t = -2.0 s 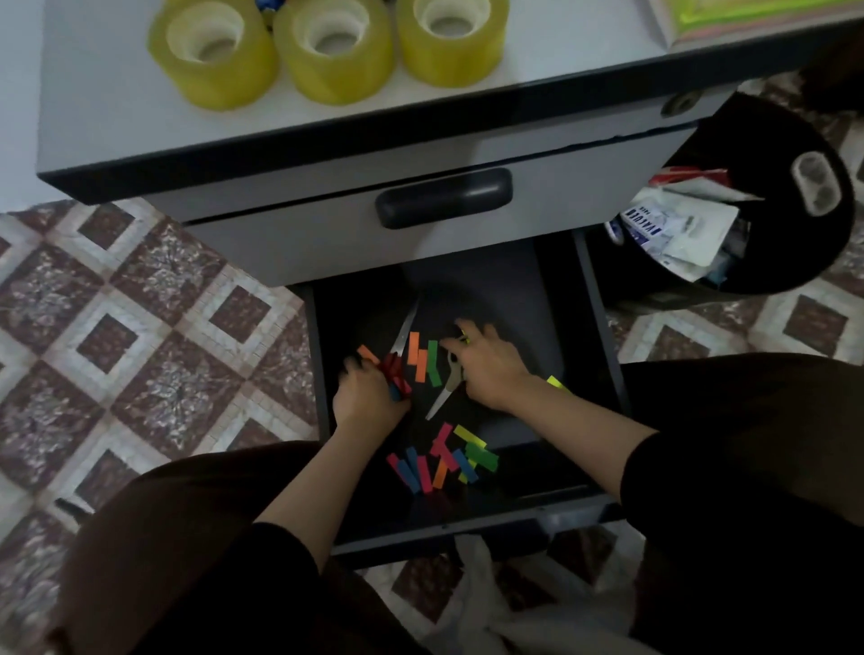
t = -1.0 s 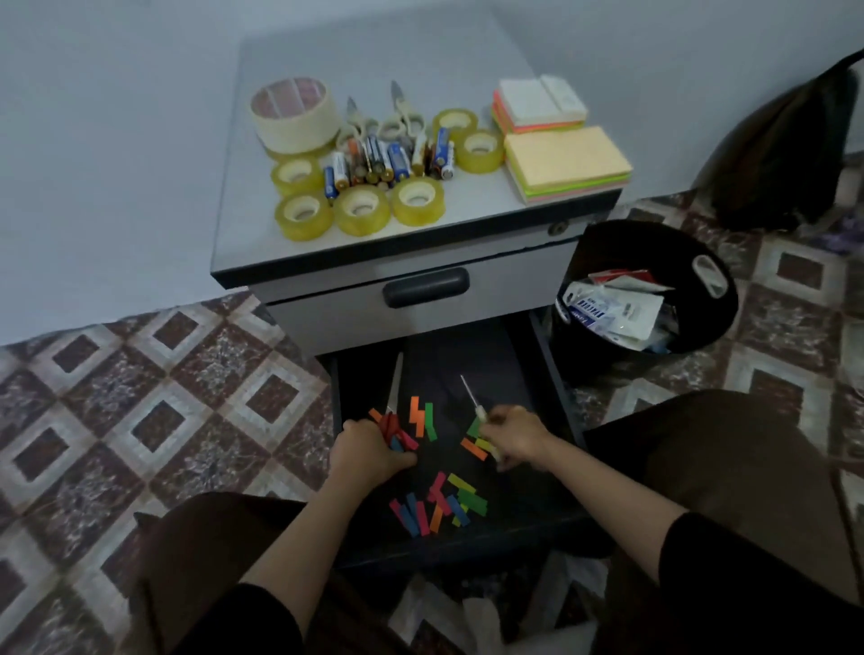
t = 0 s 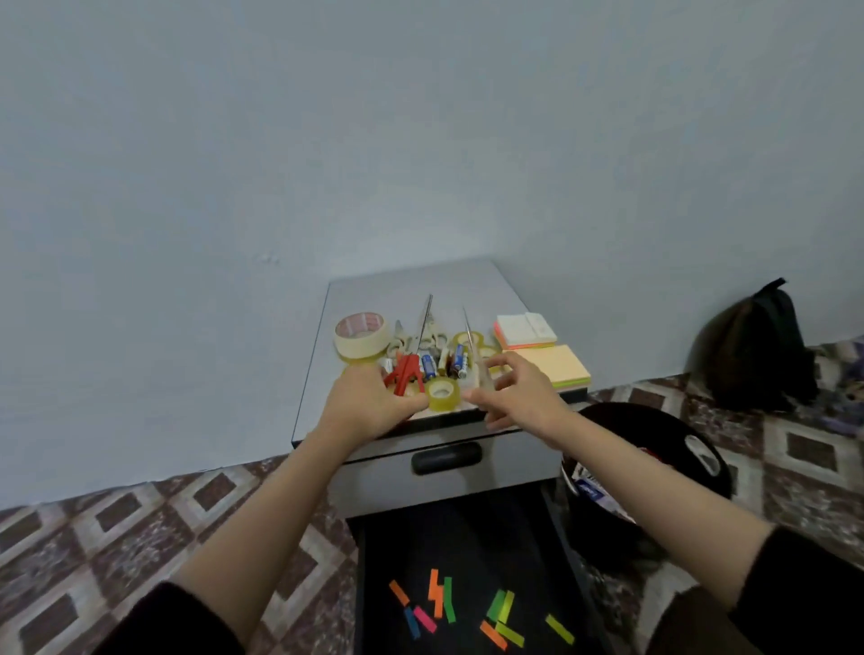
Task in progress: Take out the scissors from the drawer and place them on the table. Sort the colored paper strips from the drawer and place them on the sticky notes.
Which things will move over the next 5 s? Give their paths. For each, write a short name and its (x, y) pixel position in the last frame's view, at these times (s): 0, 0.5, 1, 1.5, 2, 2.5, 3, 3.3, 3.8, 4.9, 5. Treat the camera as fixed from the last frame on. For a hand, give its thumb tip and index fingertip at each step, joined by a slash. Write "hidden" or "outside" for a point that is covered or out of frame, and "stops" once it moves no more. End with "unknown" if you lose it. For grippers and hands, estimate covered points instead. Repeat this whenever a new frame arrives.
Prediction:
red-handled scissors: (412, 359) (422, 306) (432, 317) (423, 332) (423, 332) (423, 332) (423, 332) (423, 332) (423, 332) hidden hidden
cream-handled scissors: (475, 357) (497, 314) (476, 307) (459, 305) (415, 314) (394, 341) (401, 339) (401, 339) (401, 339) hidden hidden
yellow paper strip: (560, 629) (560, 629) (560, 629) (560, 629) (560, 629) (560, 629) (560, 629) (560, 629) (560, 629) (545, 622) (543, 622)
left hand: (423, 394)/(392, 398) (430, 325)/(404, 327) (447, 330)/(418, 330) (388, 310)/(380, 316) (339, 362)/(337, 365) (340, 363)/(341, 371) (337, 367)/(341, 374) (340, 399)/(325, 389) (416, 576)/(406, 540) (472, 647)/(479, 630) (471, 646)/(481, 634)
right hand: (459, 391)/(479, 363) (480, 330)/(498, 322) (461, 317)/(477, 314) (439, 305)/(454, 310) (396, 321)/(423, 326) (380, 338)/(404, 326) (403, 316)/(409, 328) (424, 381)/(414, 387) (483, 546)/(476, 548) (551, 626)/(552, 596) (552, 624)/(551, 604)

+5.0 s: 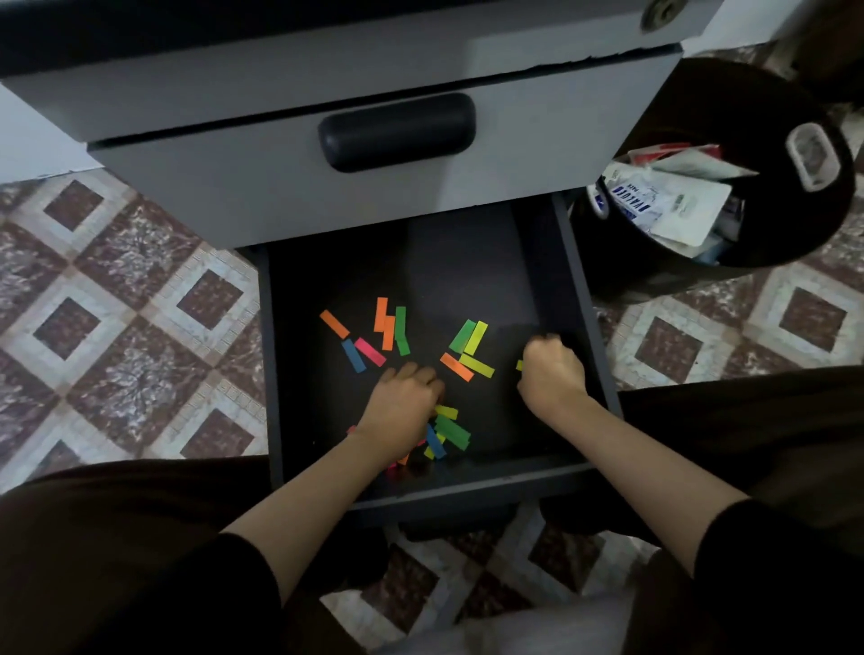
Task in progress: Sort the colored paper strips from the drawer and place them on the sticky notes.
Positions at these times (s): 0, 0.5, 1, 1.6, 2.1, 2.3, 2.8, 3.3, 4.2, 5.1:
bunch of yellow paper strips: hidden (448, 416) (418, 418) (414, 408) (415, 408) (417, 409) (407, 411) (404, 406) (399, 410) (410, 376)
yellow paper strip: (521, 365) (500, 365) (492, 362) (482, 367) (481, 367) (482, 366) (481, 364) (481, 358) (480, 360) (471, 365)
left hand: (433, 396)/(445, 381) (438, 410)/(442, 403) (425, 404)/(421, 397) (407, 400)/(404, 386) (407, 395)/(411, 390) (416, 398)/(420, 392) (419, 387)/(423, 379) (415, 381)/(420, 375) (397, 401)/(397, 397) (400, 378)/(403, 367)
right hand: (535, 372)/(536, 350) (521, 366)/(509, 356) (508, 369)/(499, 361) (496, 363)/(485, 358) (495, 366)/(485, 357) (494, 365)/(484, 356) (492, 361)/(484, 351) (489, 356)/(483, 344) (488, 358)/(484, 348) (477, 365)/(489, 352)

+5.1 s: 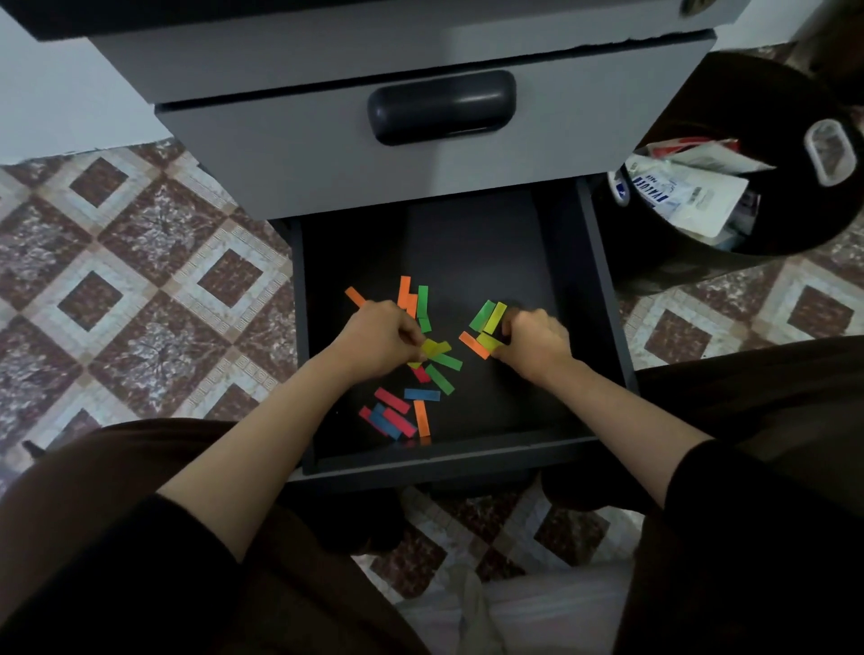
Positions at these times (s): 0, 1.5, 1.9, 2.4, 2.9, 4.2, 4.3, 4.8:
bunch of yellow paper strips: (433, 348) (402, 322) (409, 324) (415, 319) (417, 320) (419, 322) (418, 322) (410, 310)
yellow paper strip: (490, 343) (466, 354) (497, 319) (501, 324) (511, 344) (498, 352) stops
green paper strip: (482, 316) (482, 316) (482, 316) (482, 316) (482, 316) (450, 324) (455, 331) (459, 324)
left hand: (424, 350)/(426, 341) (404, 324)/(402, 310) (409, 327)/(407, 313) (415, 322)/(415, 311) (416, 326)/(415, 311) (415, 326)/(414, 320) (414, 325)/(413, 321) (412, 309)/(399, 286)
right hand: (496, 343)/(508, 332) (475, 356)/(471, 350) (510, 317)/(490, 301) (518, 323)/(494, 304) (525, 345)/(499, 326) (464, 318)/(444, 296) (462, 320)/(445, 306) (456, 325)/(452, 313)

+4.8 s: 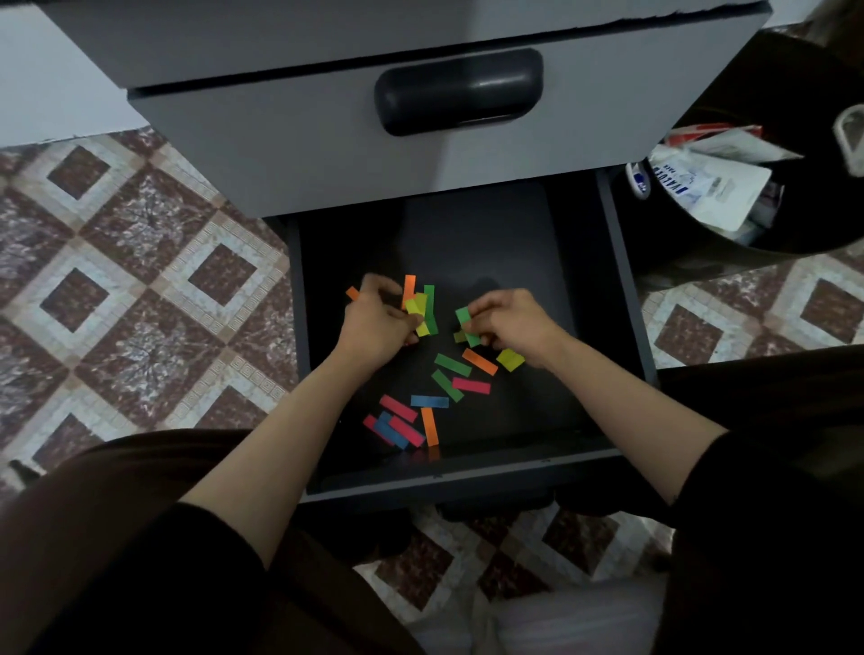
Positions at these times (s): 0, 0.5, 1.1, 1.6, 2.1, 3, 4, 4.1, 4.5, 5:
bunch of yellow paper strips: (417, 313) (423, 313) (437, 323) (440, 323) (439, 322) (503, 299) (498, 256) (493, 258) (478, 278) (481, 282)
green paper strip: (467, 325) (470, 311) (474, 295) stops
left hand: (419, 312)/(404, 287) (419, 314)/(417, 303) (432, 323)/(429, 312) (435, 324)/(435, 316) (433, 322)/(432, 313) (488, 305)/(490, 299) (487, 256)/(475, 215) (504, 276)/(487, 213) (483, 280)/(486, 248) (481, 285)/(485, 259)
right hand: (466, 328)/(461, 315) (473, 303)/(463, 289) (518, 322)/(501, 325) (529, 341)/(515, 326) (519, 358)/(510, 347) (520, 306)/(527, 301) (513, 253)/(516, 235) (507, 253)/(514, 231) (493, 271)/(477, 261) (480, 287)/(467, 274)

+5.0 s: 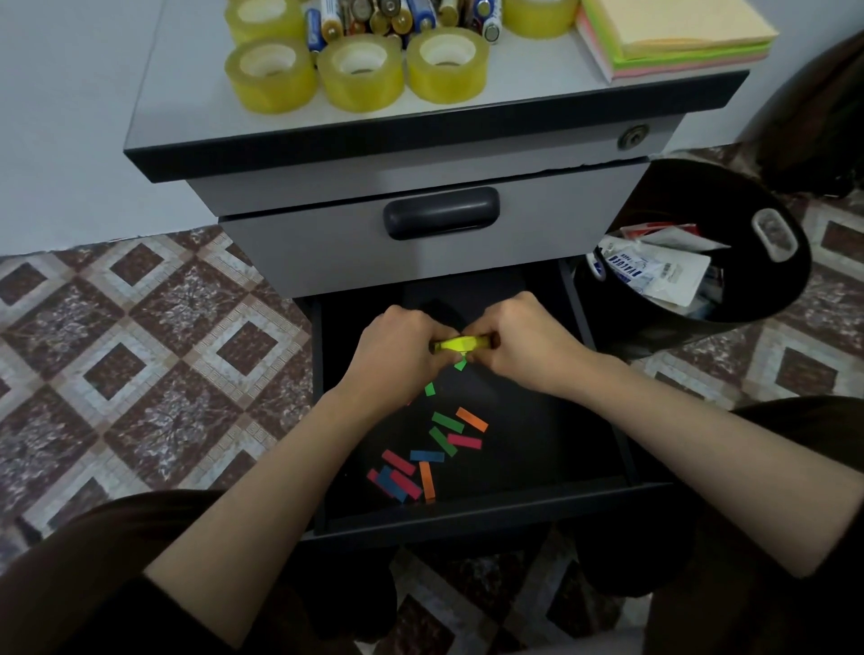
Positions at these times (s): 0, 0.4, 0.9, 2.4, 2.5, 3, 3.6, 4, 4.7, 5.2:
left hand: (461, 346)/(465, 326) (460, 321)/(462, 334) (460, 334)/(465, 332) (457, 332)/(449, 316) (459, 331)/(452, 316) (469, 339)/(471, 324) (464, 342)/(463, 314) (447, 353)/(433, 345) (470, 344)/(470, 310) (461, 337)/(450, 320)
right hand: (461, 347)/(451, 338) (468, 340)/(454, 325) (458, 347)/(454, 327) (463, 344)/(469, 331) (466, 345)/(472, 335) (464, 339)/(469, 337) (467, 337)/(466, 333) (470, 338)/(470, 332) (470, 338)/(470, 335) (458, 339)/(446, 311)

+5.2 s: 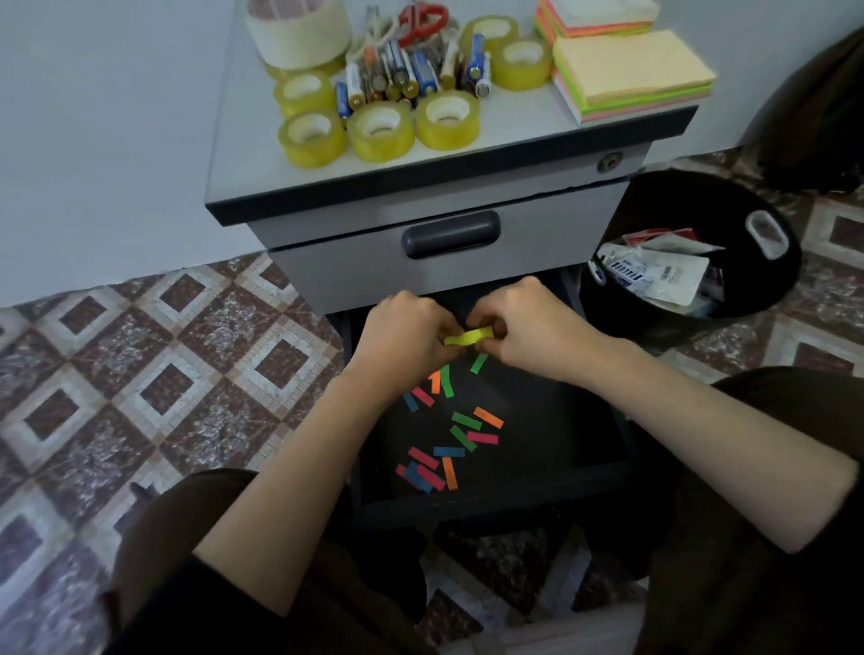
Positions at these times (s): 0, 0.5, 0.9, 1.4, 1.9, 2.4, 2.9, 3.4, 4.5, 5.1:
bunch of yellow paper strips: (468, 336) (543, 266) (623, 102) (610, 28) (590, 40) (588, 43) (595, 39) (595, 39) hidden hidden
left hand: (471, 338)/(461, 325) (542, 264)/(534, 253) (617, 107)/(602, 72) (559, 121)/(551, 94) (550, 161)/(558, 122) (555, 157)/(556, 124) (551, 146)/(557, 117) (425, 358)/(428, 350) (440, 399)/(440, 390) (457, 425)/(460, 418)
right hand: (468, 340)/(458, 317) (551, 269)/(542, 262) (626, 108)/(605, 96) (625, 18)/(602, 11) (612, 25)/(588, 30) (613, 24)/(594, 30) (648, 56)/(637, 57) (526, 322)/(523, 334) (466, 416)/(465, 409) (485, 366)/(477, 363)

